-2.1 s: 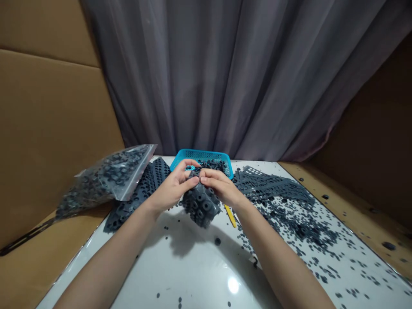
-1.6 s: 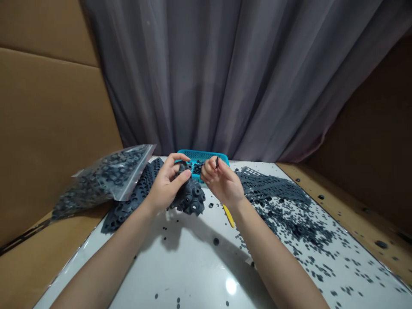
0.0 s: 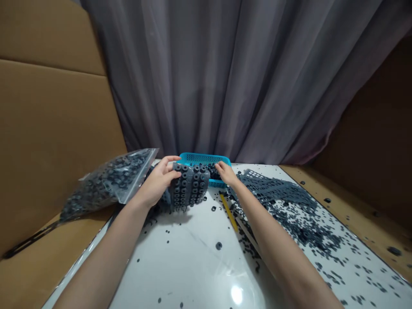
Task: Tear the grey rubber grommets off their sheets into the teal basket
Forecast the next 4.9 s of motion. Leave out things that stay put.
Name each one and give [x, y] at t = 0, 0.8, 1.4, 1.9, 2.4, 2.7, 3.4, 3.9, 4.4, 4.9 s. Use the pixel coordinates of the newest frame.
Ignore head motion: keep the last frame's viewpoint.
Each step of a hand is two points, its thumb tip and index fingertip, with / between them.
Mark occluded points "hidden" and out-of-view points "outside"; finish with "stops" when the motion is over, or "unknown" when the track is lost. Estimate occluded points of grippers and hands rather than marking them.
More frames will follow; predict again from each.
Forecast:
grey rubber grommet sheet: [188, 185] [190, 200] [192, 198] [194, 197] [197, 204] [198, 207] [197, 196] [198, 191] [200, 211] [197, 201]
left hand: [182, 173]/[182, 159] [196, 185]/[197, 171] unknown
right hand: [213, 164]/[217, 170] [196, 186]/[202, 188] [221, 161]/[224, 176] [220, 161]/[216, 176] [196, 187]/[203, 192] [200, 187]/[205, 194] [227, 157]/[225, 170] [209, 168]/[208, 164] [197, 186]/[206, 194] [213, 166]/[217, 178]

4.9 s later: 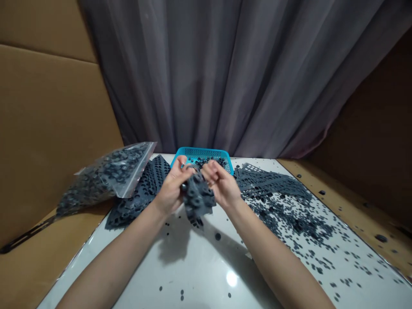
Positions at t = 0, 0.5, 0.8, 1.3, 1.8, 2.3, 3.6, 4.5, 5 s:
grey rubber grommet sheet: [198, 194] [187, 183] [197, 188] [198, 187] [196, 186] [191, 182] [193, 199] [190, 207] [182, 193]
grey rubber grommet: hidden [228, 158] [229, 159] [229, 159] [227, 157] [234, 147] hidden hidden hidden
left hand: [196, 168]/[184, 165] [182, 159]/[175, 154] [196, 175]/[190, 161] [194, 176]/[189, 161] [193, 176]/[187, 160] [191, 172]/[186, 159] [195, 165]/[190, 166] [195, 171]/[194, 164] [184, 162]/[176, 157]
right hand: [214, 159]/[218, 172] [230, 152]/[225, 165] [207, 172]/[211, 176] [233, 152]/[225, 168] [230, 150]/[224, 162] [235, 143]/[228, 146] [199, 170]/[210, 182] [194, 181]/[198, 189] [220, 155]/[225, 170]

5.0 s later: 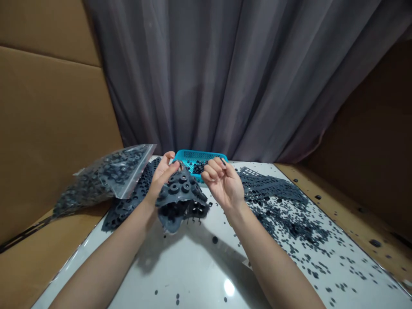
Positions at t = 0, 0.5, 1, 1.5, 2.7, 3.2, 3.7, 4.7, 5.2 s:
grey rubber grommet sheet: [180, 195] [189, 194] [197, 194] hidden [193, 198] [195, 182] [196, 185] [196, 196] [202, 195]
left hand: [182, 164]/[175, 160] [182, 172]/[185, 162] [195, 183]/[199, 168] unknown
right hand: [217, 158]/[223, 173] [209, 156]/[212, 163] [193, 179]/[202, 184] [220, 150]/[220, 163] [212, 162]/[213, 173] [218, 156]/[214, 161] unknown

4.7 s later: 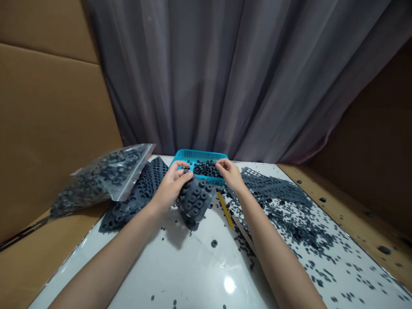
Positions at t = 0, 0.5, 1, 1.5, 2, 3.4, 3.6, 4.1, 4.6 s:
grey rubber grommet sheet: [194, 198] [201, 197] [197, 201] [203, 199] [198, 202] [201, 199] [200, 203] [194, 200] [203, 196]
left hand: [193, 173]/[189, 168] [202, 188]/[200, 171] [196, 178]/[193, 163] [195, 180]/[192, 168] [202, 184]/[201, 173] [205, 191]/[202, 173] [206, 192]/[204, 176] [188, 168]/[183, 159] [202, 183]/[197, 172]
right hand: [216, 164]/[215, 167] [202, 184]/[207, 184] [203, 170]/[203, 179] [217, 157]/[216, 168] [212, 170]/[213, 169] [205, 177]/[207, 179] [199, 184]/[206, 190] [228, 156]/[226, 164] [216, 172]/[215, 163]

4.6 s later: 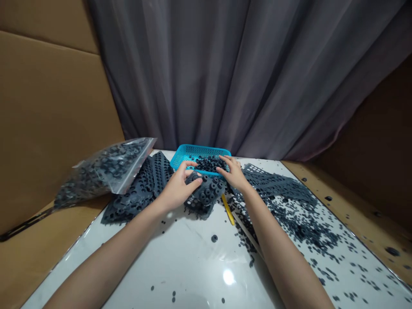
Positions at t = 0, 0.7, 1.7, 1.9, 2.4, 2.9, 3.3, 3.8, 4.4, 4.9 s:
grey rubber grommet sheet: [204, 191] [199, 190] [200, 185] [202, 187] [203, 193] [198, 192] [185, 188] [197, 201] [199, 204] [198, 192]
left hand: [203, 178]/[198, 167] [199, 173]/[196, 162] [206, 179]/[201, 166] [205, 177]/[197, 169] [202, 174]/[193, 190] [190, 161]/[191, 172] [180, 155]/[181, 171] [197, 176]/[185, 193] [203, 183]/[189, 200] [189, 165]/[192, 178]
right hand: [217, 167]/[218, 158] [203, 163]/[203, 172] [208, 176]/[205, 170] [206, 175]/[203, 176] [202, 180]/[210, 185] [211, 163]/[215, 176] [217, 159]/[214, 178] [205, 175]/[211, 184] [202, 182]/[206, 191] [221, 155]/[219, 165]

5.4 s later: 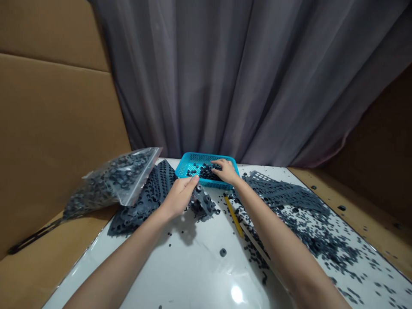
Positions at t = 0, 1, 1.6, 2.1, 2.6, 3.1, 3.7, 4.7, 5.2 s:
grey rubber grommet sheet: [202, 202] [203, 209] [207, 213] [214, 211] [203, 215] [192, 195] [199, 200] [199, 226] [195, 229]
right hand: [211, 169]/[211, 165] [206, 186]/[211, 196] [207, 194]/[214, 200] [212, 195]/[219, 200] [223, 177]/[225, 187] [211, 170]/[213, 168] [201, 181]/[196, 171] [211, 190]/[211, 181] [207, 195]/[219, 207]

